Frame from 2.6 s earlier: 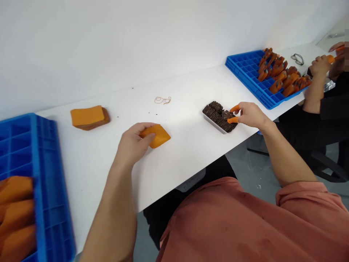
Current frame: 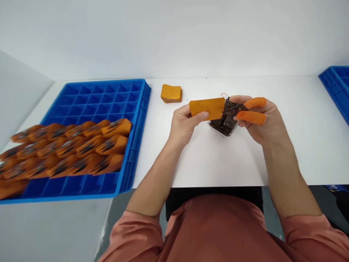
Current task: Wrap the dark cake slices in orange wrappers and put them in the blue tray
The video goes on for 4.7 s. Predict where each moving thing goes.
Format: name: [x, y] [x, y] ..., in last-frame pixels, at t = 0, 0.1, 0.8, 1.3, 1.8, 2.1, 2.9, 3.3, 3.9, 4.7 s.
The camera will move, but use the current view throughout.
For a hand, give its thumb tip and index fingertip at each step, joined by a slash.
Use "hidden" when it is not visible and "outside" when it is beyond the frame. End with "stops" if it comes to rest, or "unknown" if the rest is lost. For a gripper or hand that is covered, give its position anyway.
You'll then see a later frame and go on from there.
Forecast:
orange wrapper: [207, 109] [204, 108] [210, 117] [206, 109] [209, 115] [201, 106] [200, 110] [199, 107] [201, 104] [200, 102]
dark cake slice: [236, 108] [238, 108] [233, 123] [333, 121] outside [338, 170] [209, 104] [204, 106] [205, 101] [201, 99]
left hand: [211, 112]/[201, 115] [207, 109]/[201, 108] [213, 118]/[213, 120] [205, 112]/[200, 114] [217, 121]/[204, 113] [206, 111]/[195, 107] [201, 111]/[189, 119] [197, 110]/[188, 118] [199, 109]/[192, 114] [194, 109]/[187, 112]
right hand: [237, 113]/[244, 109] [240, 111]/[245, 109] [234, 124]/[239, 118] [335, 121]/[319, 120] outside [346, 178]/outside [220, 100]/[216, 107] [216, 102]/[209, 110] [210, 109]/[201, 106] [210, 104]/[209, 106]

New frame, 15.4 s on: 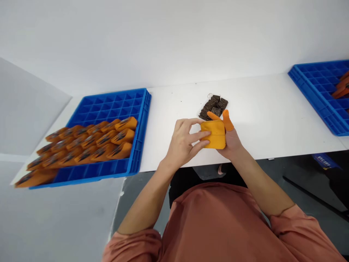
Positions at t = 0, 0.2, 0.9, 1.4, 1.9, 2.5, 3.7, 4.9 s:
stack of orange wrappers: [213, 135] [208, 141] [213, 146] [215, 136] [216, 135] [223, 132] [252, 109] [188, 105]
thin rubber band: [217, 135] [211, 141] [213, 145] [212, 139] [222, 151] [228, 155] [213, 92] hidden
left hand: [209, 142]/[210, 132] [206, 139]/[205, 138] [205, 145]/[204, 151] [203, 145]/[205, 147] [220, 154]/[223, 156] [228, 158]/[232, 160] [212, 88]/[213, 89] [191, 109]/[187, 104]
right hand: [224, 109]/[208, 115] [212, 119]/[207, 119] [210, 132]/[213, 120] [213, 124]/[221, 113] [218, 121]/[225, 114] [224, 119]/[226, 115] [252, 100]/[251, 98] [230, 105]/[225, 101]

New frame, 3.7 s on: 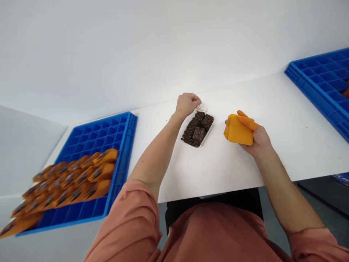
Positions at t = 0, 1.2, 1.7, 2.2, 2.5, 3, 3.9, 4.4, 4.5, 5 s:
stack of orange wrappers: [239, 130] [167, 131] [157, 117] stops
small stack of orange wrappers: hidden hidden hidden hidden [154, 111] [168, 149] [175, 157] stops
left hand: [198, 103]/[200, 103] [170, 135]/[168, 128] [158, 121]/[151, 116] [164, 121]/[153, 117] [159, 117]/[149, 115] [175, 156]/[165, 152] [177, 168]/[179, 159] [169, 159]/[175, 157] [169, 159]/[174, 157] [170, 167]/[176, 162]
right hand: [238, 117]/[240, 113] [203, 138]/[204, 126] [227, 105]/[225, 103] [229, 104]/[226, 104] [228, 105]/[224, 105] [228, 105]/[224, 106] [202, 134]/[206, 129] [201, 134]/[210, 127] [201, 134]/[211, 126] [203, 136]/[213, 128]

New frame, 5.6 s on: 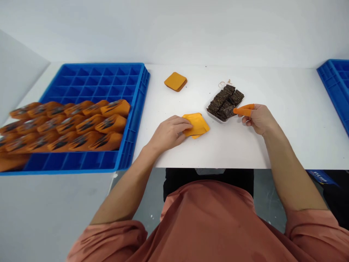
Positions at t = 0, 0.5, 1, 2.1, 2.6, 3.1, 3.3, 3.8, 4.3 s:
orange wrapper: [195, 123] [196, 124] [194, 121] [204, 90] [197, 89] [193, 86] [195, 87] [199, 89] [202, 89]
dark cake slice: [227, 108] [228, 109] [234, 110] hidden [212, 68] [199, 80] [200, 83] stops
left hand: [189, 131]/[194, 130] [187, 131]/[194, 130] [189, 126]/[192, 125] [200, 94]/[196, 100] [197, 89]/[198, 99] [197, 92]/[191, 100] [197, 93]/[193, 100] [199, 93]/[198, 99] [192, 89]/[192, 90]

